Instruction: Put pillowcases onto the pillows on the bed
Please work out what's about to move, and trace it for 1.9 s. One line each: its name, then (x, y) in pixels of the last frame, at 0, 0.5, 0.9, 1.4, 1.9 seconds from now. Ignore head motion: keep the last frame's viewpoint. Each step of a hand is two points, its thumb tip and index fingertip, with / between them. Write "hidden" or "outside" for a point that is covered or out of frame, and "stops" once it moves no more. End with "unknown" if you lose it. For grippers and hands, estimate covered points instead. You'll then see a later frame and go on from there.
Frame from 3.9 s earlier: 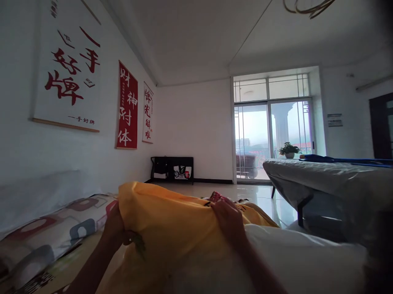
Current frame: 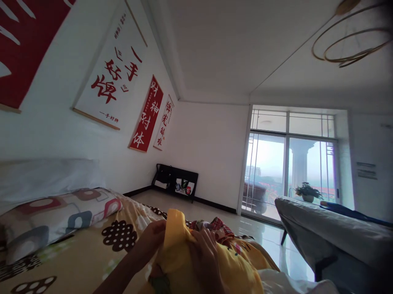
left hand: (175, 232)/(179, 229) (169, 225)/(165, 222) (183, 230)/(180, 232) (174, 219)/(171, 224) (184, 227)/(177, 228)
right hand: (193, 238)/(189, 236) (194, 240)/(189, 236) (208, 224)/(205, 213) (206, 228)/(203, 232) (207, 229)/(203, 233)

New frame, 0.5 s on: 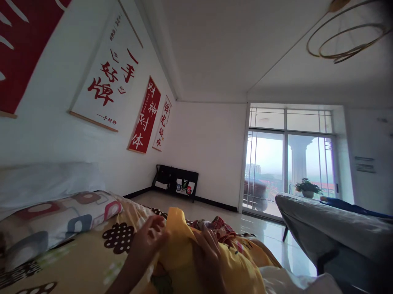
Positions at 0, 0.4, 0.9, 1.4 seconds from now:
left hand: (169, 225)/(165, 222) (183, 230)/(180, 231) (173, 219)/(171, 224) (184, 226)/(177, 228)
right hand: (195, 239)/(189, 235) (208, 223)/(205, 212) (206, 227)/(203, 231) (207, 228)/(203, 231)

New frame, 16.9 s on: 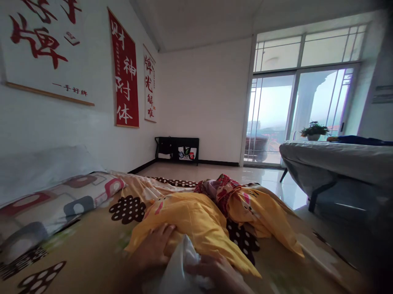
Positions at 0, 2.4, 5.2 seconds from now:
white pillow: (182, 268) (175, 260) (180, 258)
left hand: (174, 260)/(174, 228) (170, 223)/(173, 220) (156, 237)/(160, 231)
right hand: (192, 290)/(183, 275) (187, 274)/(180, 258) (207, 255)/(198, 251)

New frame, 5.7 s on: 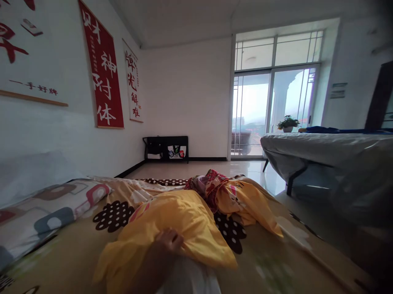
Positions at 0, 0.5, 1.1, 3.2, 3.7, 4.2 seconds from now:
yellow pillowcase: (172, 225) (177, 220) (216, 241) (216, 266) (215, 236) (201, 223)
white pillow: (173, 272) (177, 290) outside hidden outside outside
left hand: (171, 248)/(181, 249) (177, 227)/(182, 224) (161, 271)/(170, 254) outside (173, 255)/(166, 267) (153, 229)/(156, 229)

